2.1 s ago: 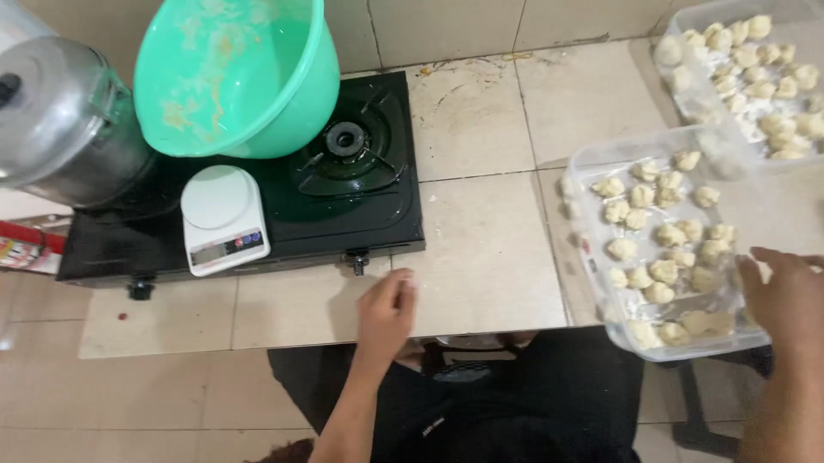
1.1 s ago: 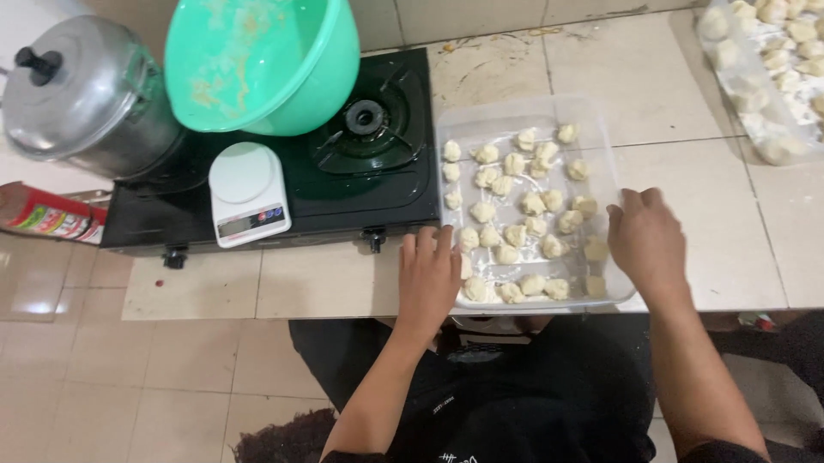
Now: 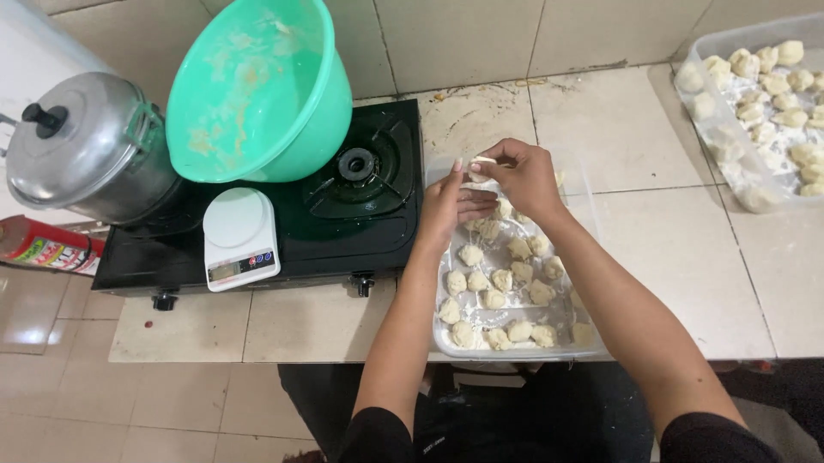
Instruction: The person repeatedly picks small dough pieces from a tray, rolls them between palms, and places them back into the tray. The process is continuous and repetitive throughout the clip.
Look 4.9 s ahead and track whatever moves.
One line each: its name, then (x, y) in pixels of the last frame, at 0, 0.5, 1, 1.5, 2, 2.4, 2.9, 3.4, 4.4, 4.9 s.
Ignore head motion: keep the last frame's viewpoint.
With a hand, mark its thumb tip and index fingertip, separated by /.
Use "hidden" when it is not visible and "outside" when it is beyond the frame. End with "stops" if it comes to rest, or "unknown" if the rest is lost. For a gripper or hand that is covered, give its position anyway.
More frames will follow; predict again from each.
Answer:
small pale dough piece: (480, 168) (474, 181) (477, 181) (465, 180) (472, 188) (465, 185) (478, 185) (473, 186) (474, 189) (464, 191)
left hand: (459, 162)/(478, 175) (467, 178)/(468, 171) (465, 176)/(470, 167) (458, 175)/(457, 161) (475, 181)/(466, 156) (466, 180)/(468, 175) (476, 176)/(483, 184) (464, 177)/(469, 171) (473, 172)/(480, 187) (468, 189)/(468, 172)
right hand: (473, 170)/(478, 160) (474, 181)/(479, 159) (479, 181)/(477, 169) (473, 184)/(468, 156) (483, 194)/(480, 178) (478, 203)/(498, 177) (484, 191)/(479, 177) (477, 196)/(475, 172) (475, 189)/(474, 186) (472, 202)/(466, 176)

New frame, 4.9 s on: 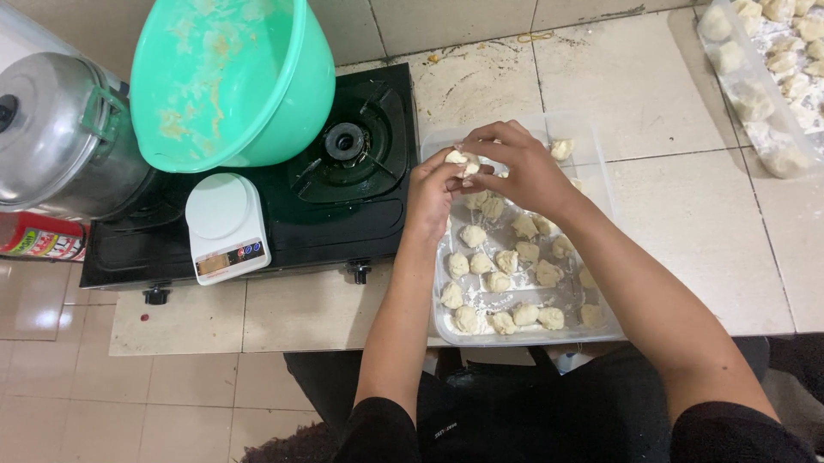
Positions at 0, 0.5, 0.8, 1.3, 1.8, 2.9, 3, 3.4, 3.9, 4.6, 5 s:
left hand: (465, 164)/(465, 145) (480, 156)/(492, 146) (466, 158)/(459, 138) (464, 151)/(478, 151) (470, 153)/(485, 150) (431, 182)/(448, 126) (425, 168)/(449, 132) (438, 155)/(477, 129) (458, 124)/(522, 109) (429, 110)/(512, 105) (426, 123)/(483, 107)
right hand: (470, 180)/(463, 151) (476, 178)/(485, 172) (470, 190)/(470, 150) (473, 171)/(475, 160) (476, 181)/(479, 159) (441, 227)/(420, 143) (457, 202)/(441, 114) (436, 260)/(397, 176) (470, 245)/(442, 139) (455, 186)/(461, 90) (463, 170)/(461, 92)

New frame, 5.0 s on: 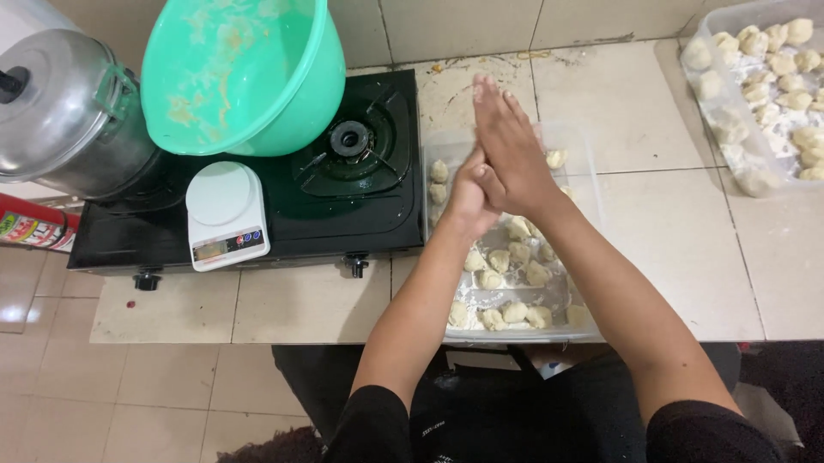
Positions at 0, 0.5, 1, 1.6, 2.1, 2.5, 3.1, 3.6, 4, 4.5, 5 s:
small pale dough piece: hidden hidden (471, 147) (496, 159) (473, 150) (487, 135) (480, 159) (502, 175) (483, 151) (475, 157) (470, 150)
left hand: (434, 122)/(487, 110) (469, 132)/(488, 127) (452, 124)/(469, 120) (495, 128)/(513, 123) (470, 129)/(480, 115) (480, 125)/(494, 131) (473, 122)/(498, 144) (503, 131)/(520, 165) (488, 124)/(504, 122) (472, 124)/(500, 128) (458, 122)/(485, 118)
right hand: (470, 165)/(470, 93) (474, 151)/(482, 87) (482, 147)/(478, 116) (494, 143)/(509, 100) (476, 157)/(470, 135) (491, 134)/(488, 123) (481, 149)/(480, 145) (488, 163)/(491, 142) (516, 110)/(505, 101) (481, 146)/(476, 146) (471, 151)/(469, 136)

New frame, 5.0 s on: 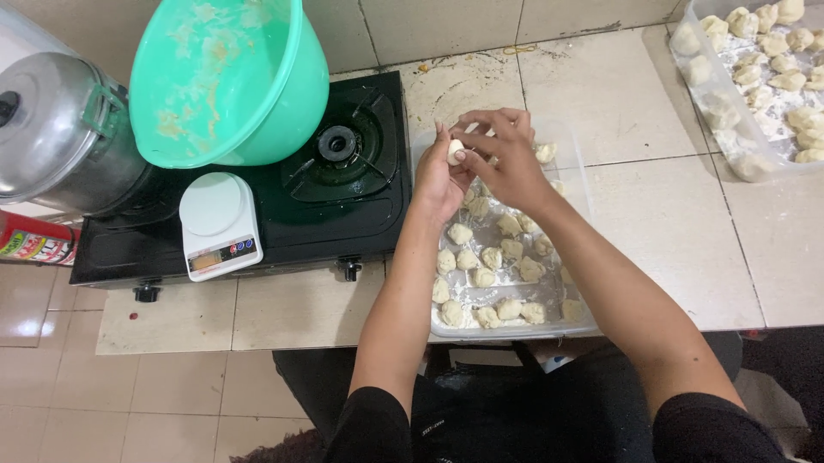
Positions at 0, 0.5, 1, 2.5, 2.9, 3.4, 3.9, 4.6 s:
small pale dough piece: (455, 152) (471, 176) (456, 160) (474, 148) (489, 167) (464, 153) (472, 151) (456, 141)
left hand: (442, 124)/(470, 119) (482, 135)/(502, 141) (437, 127)/(453, 123) (469, 132)/(486, 143) (493, 148)/(505, 158) (459, 137)/(468, 138) (456, 130)/(480, 132) (445, 132)/(456, 141)
right hand: (455, 153)/(452, 138) (469, 162)/(472, 163) (455, 171)/(438, 144) (478, 132)/(476, 131) (489, 156)/(483, 139) (469, 149)/(462, 136) (483, 138)/(472, 138) (465, 153)/(454, 127)

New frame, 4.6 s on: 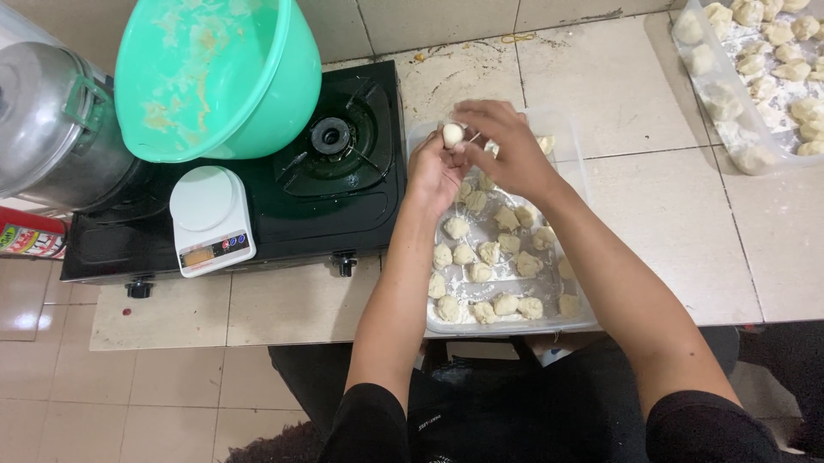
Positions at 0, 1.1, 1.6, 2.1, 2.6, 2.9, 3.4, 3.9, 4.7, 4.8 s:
small pale dough piece: (452, 134) hidden (473, 151) (467, 151) (461, 152) (458, 152) (458, 152) hidden hidden hidden
small pale dough piece: hidden (500, 149) (500, 149) (500, 149) (500, 149) (497, 141) (492, 125) (457, 126) (469, 114) (468, 114)
left hand: (441, 124)/(453, 133) (396, 111)/(450, 84) (377, 125)/(418, 109) (375, 125)/(418, 121) (377, 123)/(419, 126) (389, 122)/(424, 127) (434, 122)/(451, 133) (453, 123)/(464, 120) (451, 111)/(465, 101) (453, 114)/(469, 114)
right hand: (461, 146)/(450, 118) (411, 201)/(400, 148) (471, 161)/(462, 148) (457, 165)/(450, 155) (459, 158)/(453, 154) (498, 147)/(491, 145) (488, 125)/(495, 113) (462, 143)/(451, 125) (474, 124)/(474, 103) (474, 123)/(475, 106)

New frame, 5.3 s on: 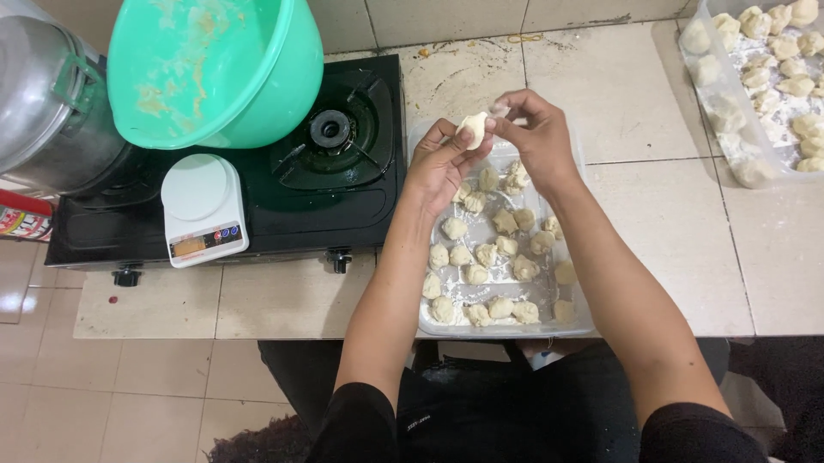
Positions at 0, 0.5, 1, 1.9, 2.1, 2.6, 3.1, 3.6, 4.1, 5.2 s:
small pale dough piece: (472, 129) (474, 127) (481, 130) (453, 127) (453, 130) (458, 137) (481, 117) (466, 150) (456, 150) (456, 156)
left hand: (469, 129)/(460, 136) (471, 127)/(460, 116) (469, 126)/(471, 123) (444, 114)/(455, 104) (438, 115)/(454, 113) (454, 115)/(464, 99) (471, 121)/(470, 110) (458, 119)/(487, 124) (458, 118)/(470, 106) (464, 131)/(467, 116)
right hand: (480, 122)/(494, 107) (481, 122)/(488, 108) (476, 129)/(488, 106) (462, 139)/(472, 105) (459, 139)/(455, 119) (461, 139)/(471, 98) (487, 115)/(483, 111) (466, 145)/(465, 145) (468, 129)/(483, 94) (482, 146)/(466, 121)

